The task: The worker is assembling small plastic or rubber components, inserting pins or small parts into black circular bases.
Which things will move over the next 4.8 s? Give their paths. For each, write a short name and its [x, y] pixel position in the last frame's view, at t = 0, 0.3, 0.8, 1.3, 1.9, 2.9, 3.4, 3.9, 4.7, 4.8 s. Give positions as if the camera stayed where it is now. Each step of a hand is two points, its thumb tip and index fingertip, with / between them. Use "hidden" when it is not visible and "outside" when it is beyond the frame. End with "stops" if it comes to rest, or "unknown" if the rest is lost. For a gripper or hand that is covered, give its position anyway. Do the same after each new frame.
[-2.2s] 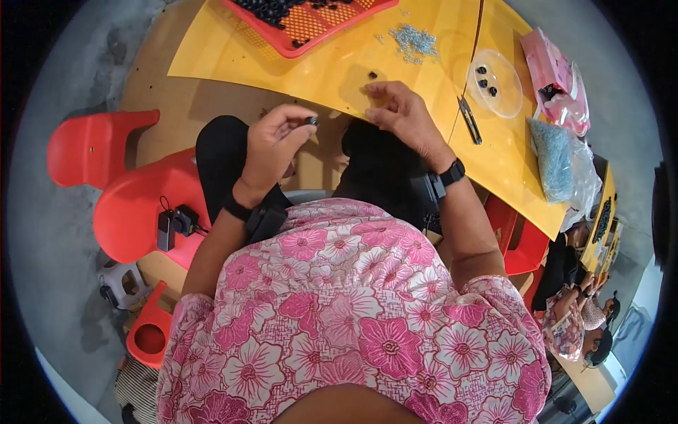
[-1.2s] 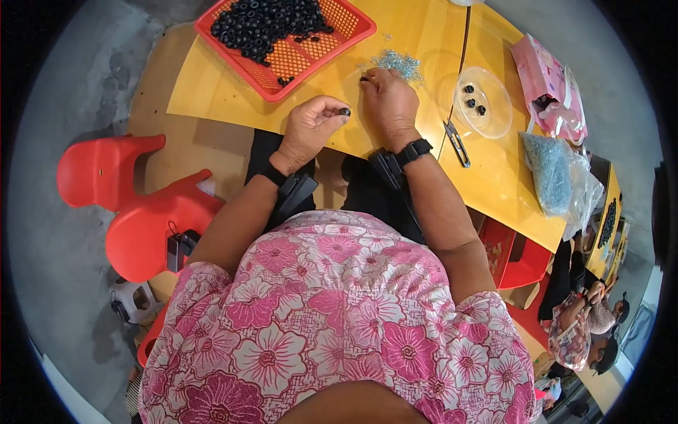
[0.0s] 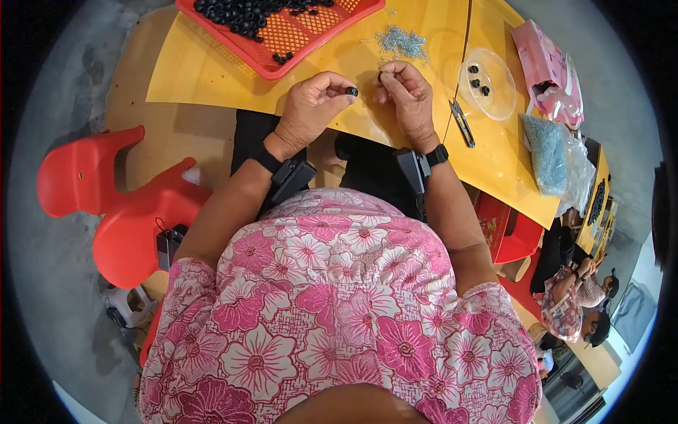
black circular plastic base: [352, 91] [361, 86] [357, 83] [365, 86] [364, 82] [370, 87] [367, 85] [368, 86] [361, 84] [361, 84]
small black plastic insert: [380, 76] [379, 76] [377, 74] [380, 80] [374, 80] [379, 84] [375, 86] [377, 87] [368, 85] [368, 85]
left hand: [352, 100]/[352, 90] [360, 95]/[361, 86] [357, 91]/[358, 83] [363, 94]/[366, 86] [363, 92]/[361, 84] [369, 95]/[366, 89] [369, 94]/[364, 89] [367, 94]/[364, 88] [360, 91]/[359, 86] [360, 91]/[360, 85]
right hand: [382, 78]/[380, 75] [386, 77]/[385, 71] [384, 76]/[385, 74] [383, 84]/[381, 72] [378, 85]/[377, 74] [384, 90]/[383, 78] [379, 90]/[377, 80] [382, 90]/[380, 80] [375, 89]/[371, 81] [374, 88]/[369, 81]

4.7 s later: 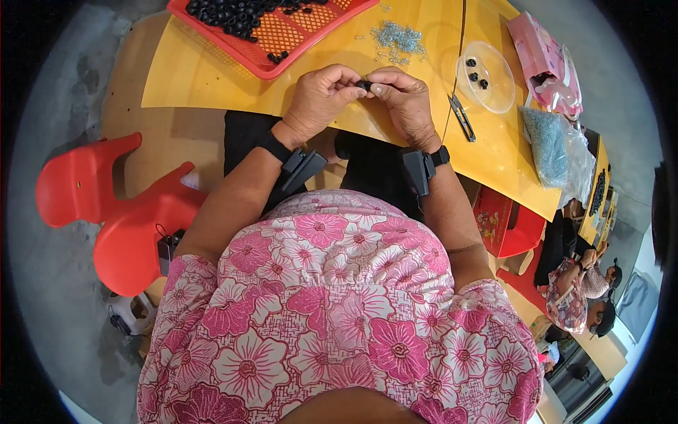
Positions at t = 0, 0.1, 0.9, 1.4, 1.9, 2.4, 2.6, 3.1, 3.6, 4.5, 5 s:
left hand: [361, 91]/[359, 86] [360, 91]/[360, 84] [362, 87]/[361, 82] [360, 86]/[362, 79] [359, 88]/[362, 82] [360, 89]/[359, 79] [359, 89]/[359, 79] [359, 89]/[359, 80] [360, 90]/[360, 83] [365, 91]/[367, 72] [365, 102]/[367, 82]
right hand: [376, 89]/[372, 80] [374, 88]/[369, 81] [379, 78]/[370, 72] [374, 78]/[365, 73] [375, 78]/[367, 72] [375, 77]/[361, 87] [373, 75]/[361, 88] [372, 79]/[359, 89] [370, 80]/[363, 92] [377, 84]/[365, 88] [365, 100]/[358, 94]

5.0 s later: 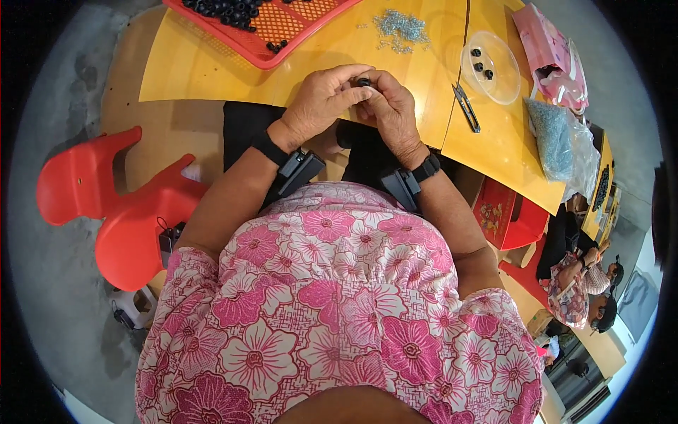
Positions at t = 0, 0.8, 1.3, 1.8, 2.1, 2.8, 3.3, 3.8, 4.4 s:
left hand: [367, 93]/[369, 73] [362, 85]/[367, 76] [362, 86]/[366, 78] [361, 83]/[365, 72] stops
right hand: [366, 91]/[360, 85] [382, 75]/[371, 90] [379, 78]/[364, 89] [383, 75]/[367, 86] [382, 74]/[367, 85] [373, 71]/[364, 73] [370, 76]/[362, 71] [376, 73]/[366, 73] [376, 76]/[367, 73]

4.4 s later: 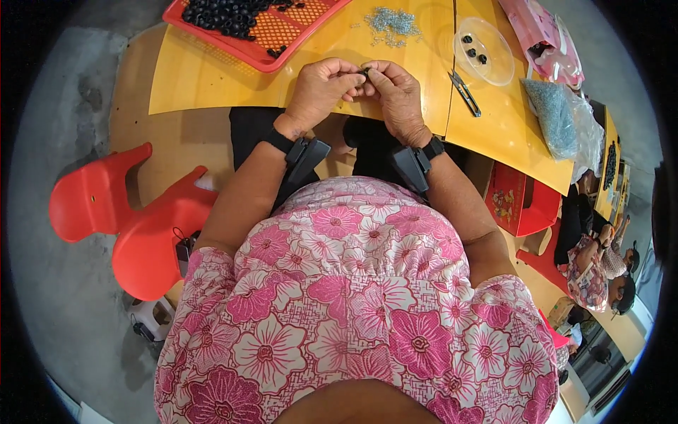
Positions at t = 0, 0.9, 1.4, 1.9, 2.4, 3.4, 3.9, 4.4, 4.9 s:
right hand: [373, 71]/[364, 69] [371, 69]/[362, 69] [369, 72]/[365, 68] [372, 69]/[364, 78] [370, 69]/[358, 79] [372, 72]/[361, 68] [371, 70]/[363, 70] [372, 69]/[360, 83] [375, 65]/[365, 81]

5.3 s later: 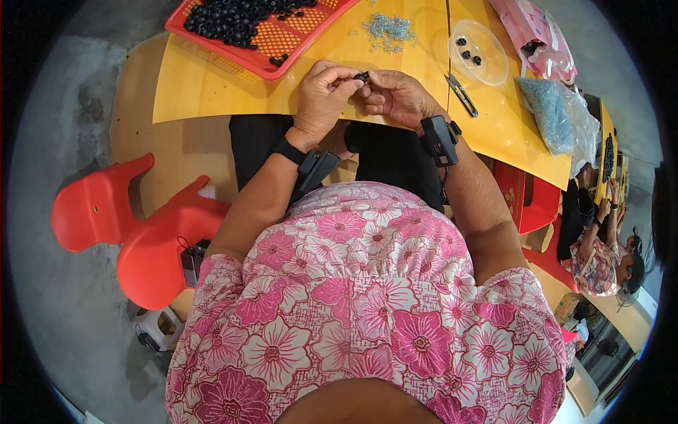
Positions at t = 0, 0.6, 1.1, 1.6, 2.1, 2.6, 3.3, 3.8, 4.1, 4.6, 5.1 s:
black circular plastic base: [360, 76] [360, 79] [358, 85] [356, 87] [354, 88] [355, 90] [358, 90] [359, 88] [369, 76] [361, 79] [362, 80]
left hand: [358, 83]/[357, 75] [358, 85]/[356, 78] [362, 91]/[362, 72] [350, 82]/[359, 73] [349, 82]/[359, 73] [351, 81]/[360, 73] [366, 100]/[365, 82] [367, 97]/[367, 81] [363, 91]/[367, 72] [358, 86]/[361, 78] [356, 84]/[360, 77]
right hand: [375, 70]/[366, 85] [371, 75]/[361, 87] [362, 88]/[354, 87] [356, 93]/[352, 85] [356, 97]/[353, 84] [356, 97]/[353, 87] [364, 96]/[356, 87] [365, 92]/[356, 88] [376, 74]/[364, 78] [373, 73]/[361, 82] [371, 75]/[358, 85]

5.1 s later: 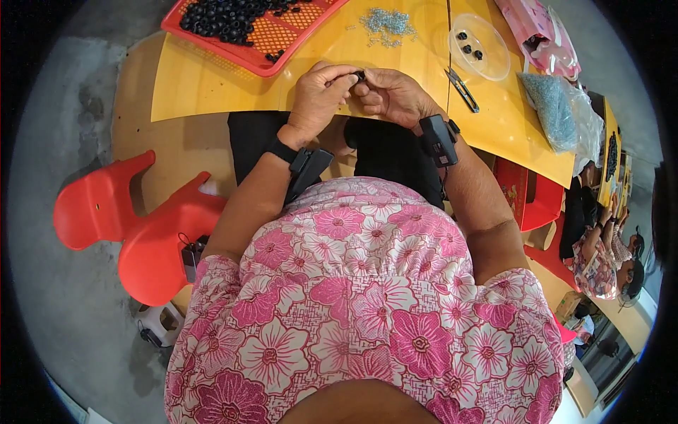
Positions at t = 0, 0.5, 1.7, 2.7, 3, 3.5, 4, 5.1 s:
black circular plastic base: [359, 75] [360, 76] [355, 92] [358, 183] [358, 190] [358, 190] [356, 189] [352, 192]
left hand: [353, 79]/[357, 72] [355, 79]/[361, 70] [348, 98]/[353, 84] [351, 187]/[355, 179] [349, 192]/[356, 186] [350, 196]/[357, 184] [349, 197]/[353, 184] [347, 196]/[350, 186]
right hand: [368, 70]/[356, 80] [368, 73]/[354, 79] [371, 86]/[356, 95] [368, 180]/[357, 173] [367, 188]/[357, 181] [371, 187]/[361, 177] [372, 187]/[362, 179] [366, 185]/[356, 185]

